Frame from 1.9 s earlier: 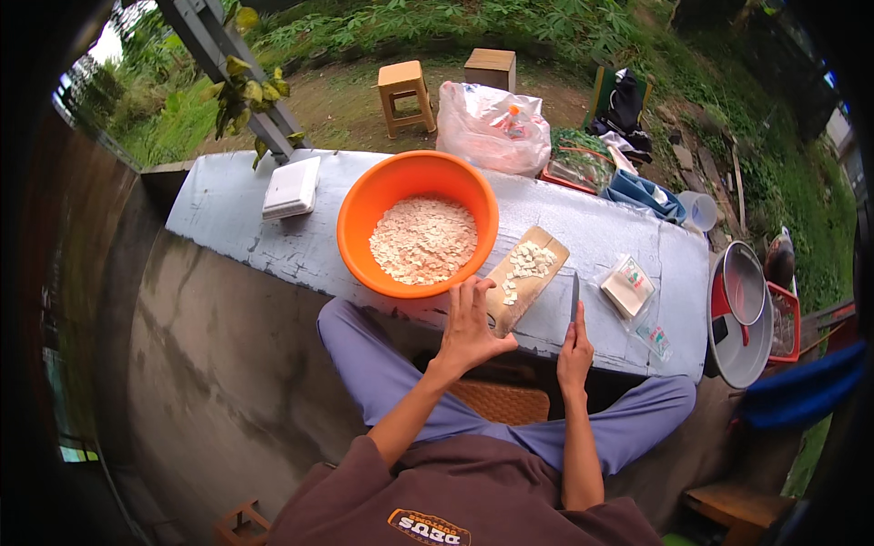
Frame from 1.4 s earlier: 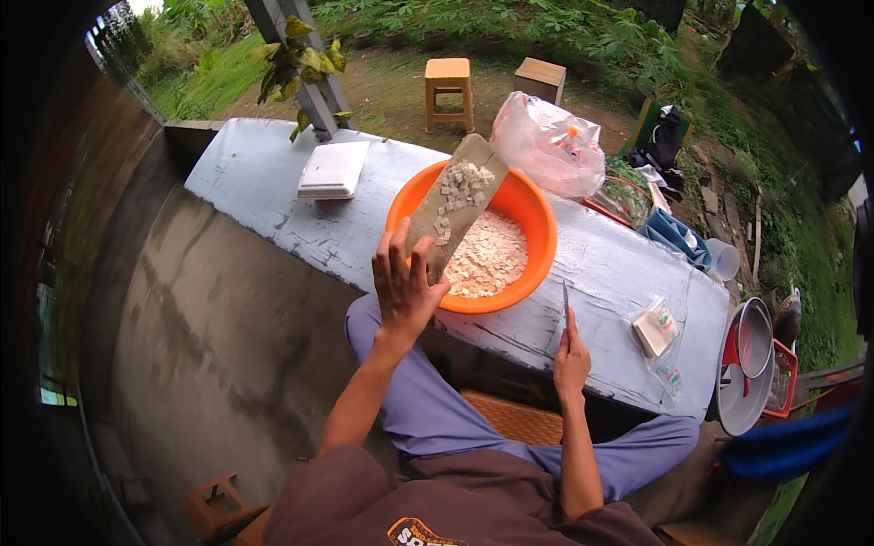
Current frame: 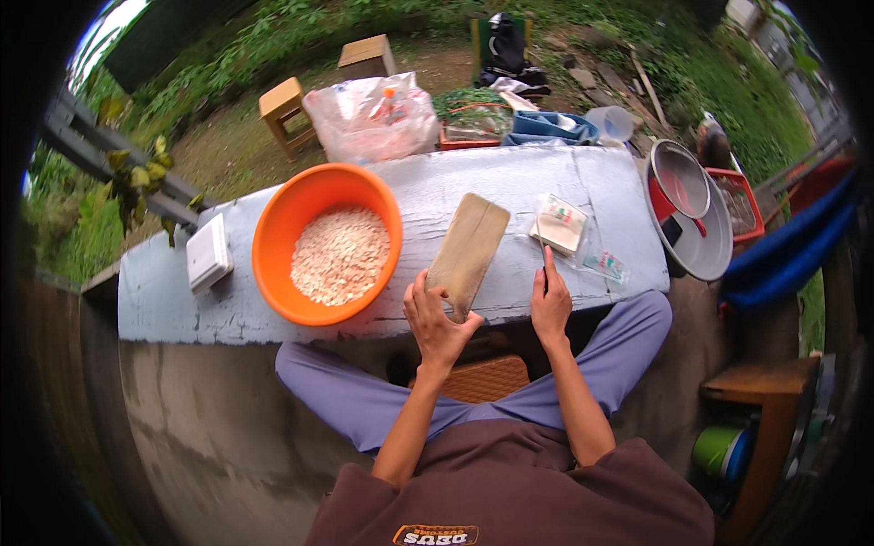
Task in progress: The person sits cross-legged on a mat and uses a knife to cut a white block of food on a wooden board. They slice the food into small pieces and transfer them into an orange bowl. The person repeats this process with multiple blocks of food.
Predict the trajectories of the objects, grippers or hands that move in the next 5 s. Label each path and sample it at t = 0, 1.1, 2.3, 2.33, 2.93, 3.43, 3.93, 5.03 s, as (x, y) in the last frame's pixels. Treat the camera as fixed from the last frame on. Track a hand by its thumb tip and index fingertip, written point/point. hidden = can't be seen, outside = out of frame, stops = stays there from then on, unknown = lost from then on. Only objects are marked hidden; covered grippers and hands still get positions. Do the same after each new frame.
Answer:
black-handled knife: (544, 257) (579, 268) (577, 269) (577, 269) (564, 263) (511, 271) stops
white square block of food: hidden hidden hidden hidden (477, 277) (463, 266) (475, 266) (461, 260)
orange plastic bowl: (328, 244) (328, 244) (328, 244) (328, 244) (328, 244) (328, 244) (325, 246) (312, 231)
left hand: (468, 314)/(443, 294) (562, 258)/(559, 246) (561, 252)/(558, 248) (560, 252)/(557, 249) (472, 255)/(468, 250) (466, 299)/(443, 273) (403, 287)/(394, 261) (470, 285)/(464, 251)
right hand: (539, 273)/(546, 248) (575, 274)/(584, 259) (572, 274)/(582, 257) (573, 274)/(582, 257) (561, 285)/(567, 265) (511, 289)/(524, 265) (498, 291)/(525, 253) (502, 284)/(524, 252)

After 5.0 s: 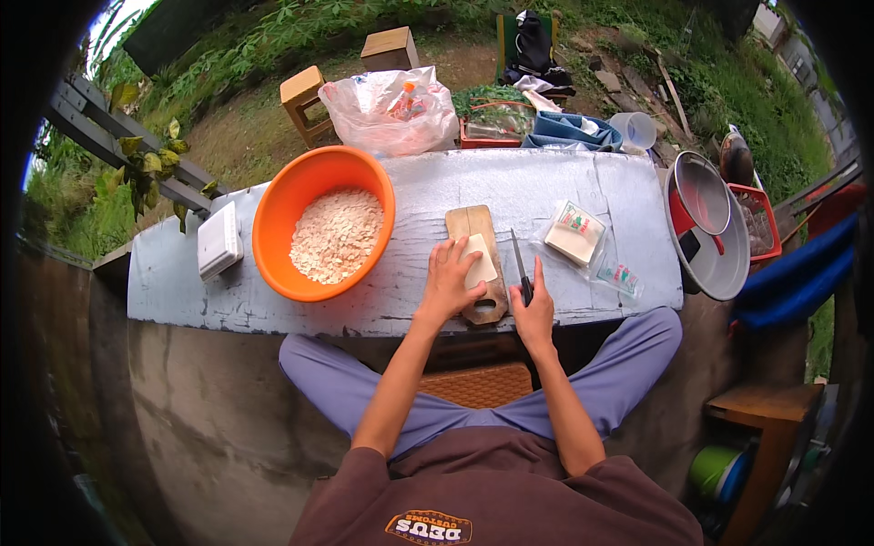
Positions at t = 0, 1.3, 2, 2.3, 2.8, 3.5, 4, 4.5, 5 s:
black-handled knife: (522, 270) (487, 272) (485, 268) (483, 263) (484, 266) (489, 274) (493, 282) (495, 289) (498, 295)
right hand: (513, 288)/(538, 257) (491, 296)/(490, 262) (488, 289)/(487, 258) (485, 290)/(485, 254) (488, 293)/(485, 254) (491, 307)/(491, 266) (499, 313)/(494, 275) (504, 323)/(498, 284) (505, 331)/(502, 292)

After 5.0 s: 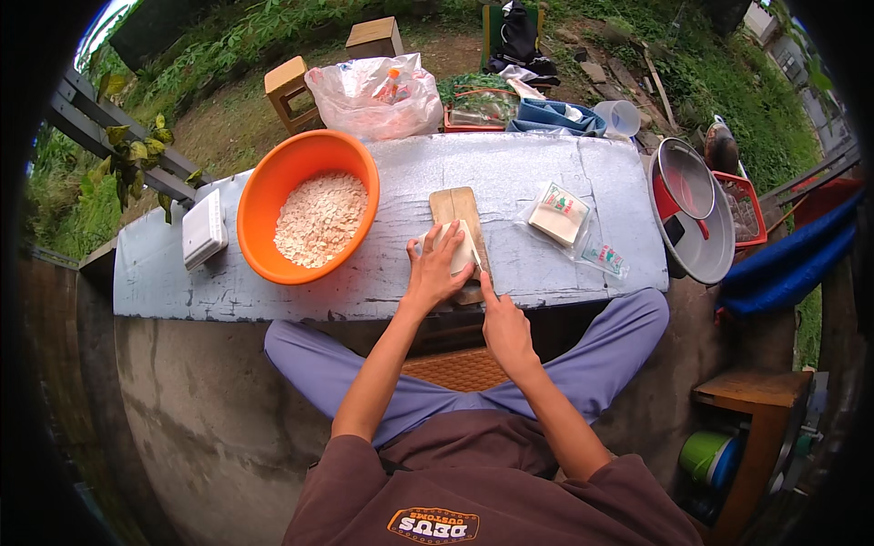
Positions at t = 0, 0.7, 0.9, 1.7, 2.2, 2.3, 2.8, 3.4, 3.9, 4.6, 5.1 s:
black-handled knife: (483, 277) (488, 287) (494, 287) (469, 253) (467, 250) (467, 251) (473, 261) (479, 274) (485, 287) (466, 254) (465, 253)
right hand: (491, 313)/(487, 274) (494, 326)/(491, 286) (496, 319)/(495, 285) (471, 275)/(469, 243) (469, 280)/(468, 240) (471, 283)/(469, 242) (480, 291)/(475, 256) (483, 305)/(481, 270) (489, 321)/(487, 284) (467, 279)/(466, 244) (468, 283)/(467, 244)

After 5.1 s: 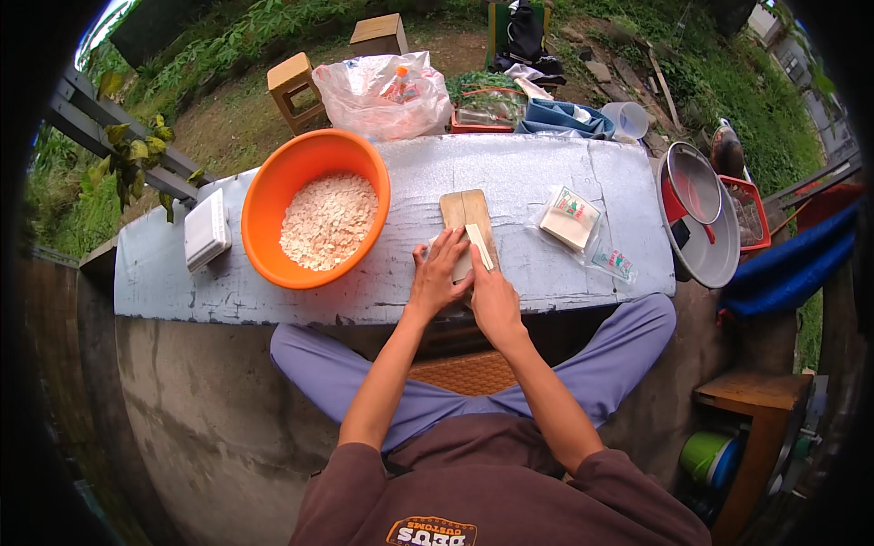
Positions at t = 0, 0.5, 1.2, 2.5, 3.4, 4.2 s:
black-handled knife: (475, 257) (481, 268) (489, 290) (470, 256) (480, 279) (484, 274)
right hand: (478, 286)/(476, 247) (484, 296)/(481, 260) (492, 324)/(491, 287) (474, 281)/(471, 244) (485, 306)/(481, 271) (490, 304)/(487, 268)

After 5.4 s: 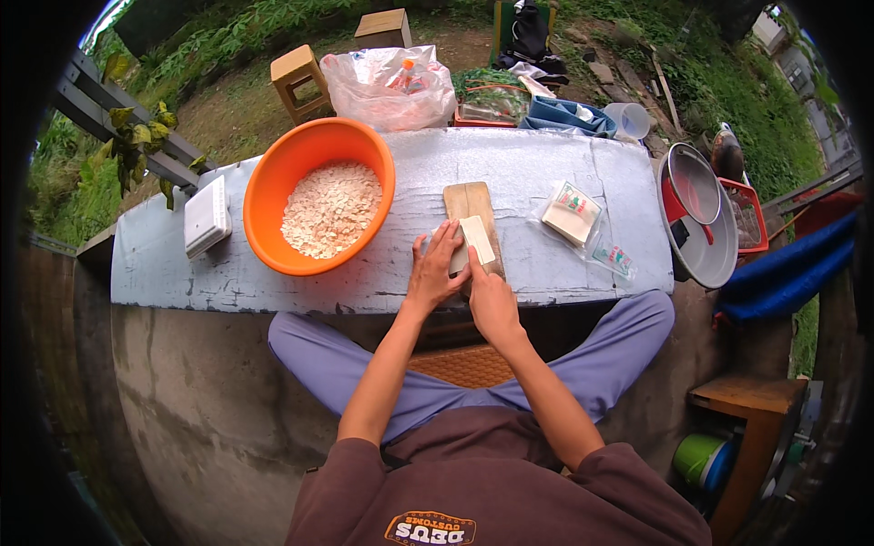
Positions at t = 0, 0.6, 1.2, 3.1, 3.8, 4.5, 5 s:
black-handled knife: (472, 257) (480, 276) (483, 267) (479, 287) (499, 255) (504, 236) (495, 256)
left hand: (467, 266)/(461, 239) (468, 267)/(460, 239) (464, 262)/(458, 240) (464, 266)/(457, 241) (449, 243)/(446, 225) (448, 258)/(445, 240) (468, 265)/(465, 241)
right hand: (477, 286)/(474, 247) (485, 308)/(482, 271) (484, 296)/(483, 260) (485, 321)/(481, 283) (501, 286)/(501, 253) (503, 264)/(513, 229) (494, 278)/(499, 266)

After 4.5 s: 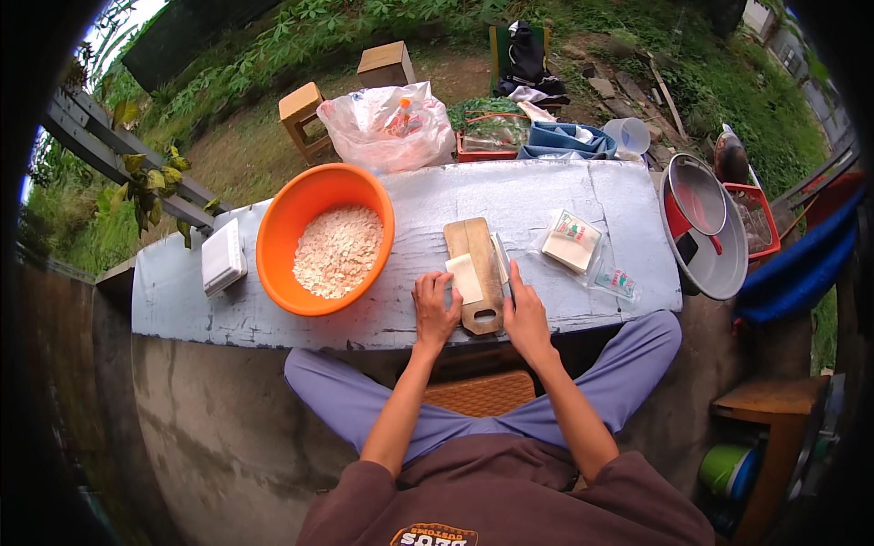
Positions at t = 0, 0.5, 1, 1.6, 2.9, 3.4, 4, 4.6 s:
black-handled knife: (505, 269) (496, 289) (484, 289) (481, 285) (488, 302) (497, 320) (502, 300) (480, 266)
left hand: (453, 292)/(449, 275) (473, 298)/(468, 275) (473, 295)/(471, 273) (474, 298)/(471, 274) (479, 297)/(471, 273) (479, 298)/(472, 274) (489, 330)/(471, 278) (479, 288)/(468, 256)
right hand: (505, 296)/(513, 261) (496, 311)/(501, 298) (484, 304)/(486, 303) (482, 303)/(483, 298) (489, 325)/(489, 314) (497, 345)/(498, 338) (505, 320)/(508, 307) (482, 286)/(488, 276)

